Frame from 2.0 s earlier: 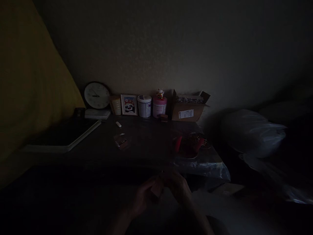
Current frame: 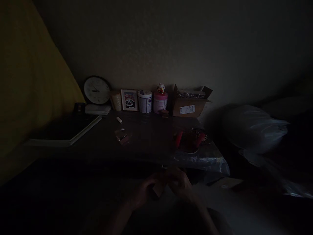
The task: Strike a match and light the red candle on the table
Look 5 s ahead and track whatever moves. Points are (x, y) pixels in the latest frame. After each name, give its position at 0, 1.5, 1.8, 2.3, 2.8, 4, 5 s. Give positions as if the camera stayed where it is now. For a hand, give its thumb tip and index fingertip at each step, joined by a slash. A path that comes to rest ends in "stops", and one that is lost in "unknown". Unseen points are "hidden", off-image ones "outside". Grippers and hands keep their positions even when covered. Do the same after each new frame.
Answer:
small brown matchbox: (159, 187) (157, 177) stops
left hand: (157, 178)/(164, 175) (153, 172)/(157, 163) (152, 169)/(155, 161) (152, 169)/(156, 162) (152, 168)/(157, 162) (152, 167)/(157, 167) (152, 169)/(157, 171)
right hand: (167, 178)/(163, 178) (169, 169)/(167, 166) (162, 178)/(162, 165) (158, 181)/(159, 162) (158, 182)/(158, 163) (157, 181)/(158, 166) (158, 183)/(158, 172)

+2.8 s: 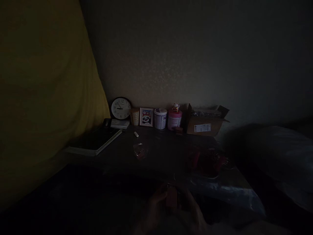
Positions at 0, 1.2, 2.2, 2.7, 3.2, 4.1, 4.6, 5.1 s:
small brown matchbox: (172, 196) (172, 198) (172, 198) (174, 200) (178, 198) (173, 195) (172, 194) (177, 193)
left hand: (168, 190)/(173, 184) (167, 189)/(173, 189) (167, 190)/(173, 194) (173, 192)/(174, 195) unknown
right hand: (174, 207)/(174, 185) (173, 207)/(173, 188) (174, 208)/(174, 196) (174, 210)/(174, 193) (180, 209)/(180, 192) (181, 203)/(179, 191) (196, 189)/(191, 186) (192, 188)/(188, 183)

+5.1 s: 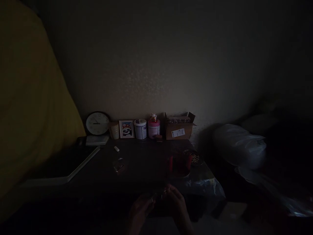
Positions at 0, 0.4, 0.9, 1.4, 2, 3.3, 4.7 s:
small brown matchbox: (155, 197) (156, 202) (161, 207) (163, 209) stops
wooden matchstick: (163, 194) (166, 197) (169, 208) (168, 210) (170, 212) (169, 210) (169, 209)
left hand: (150, 197)/(152, 195) (153, 203)/(155, 198) (158, 205)/(161, 199) (159, 209)/(163, 200) stops
right hand: (167, 189)/(165, 186) (170, 190)/(167, 188) (172, 206)/(167, 201) (172, 211)/(168, 208) (175, 209)/(170, 206) stops

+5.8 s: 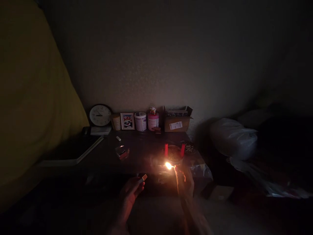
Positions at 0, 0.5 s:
small brown matchbox: (143, 179) (132, 186)
left hand: (139, 181)/(141, 179) (128, 188)/(131, 185)

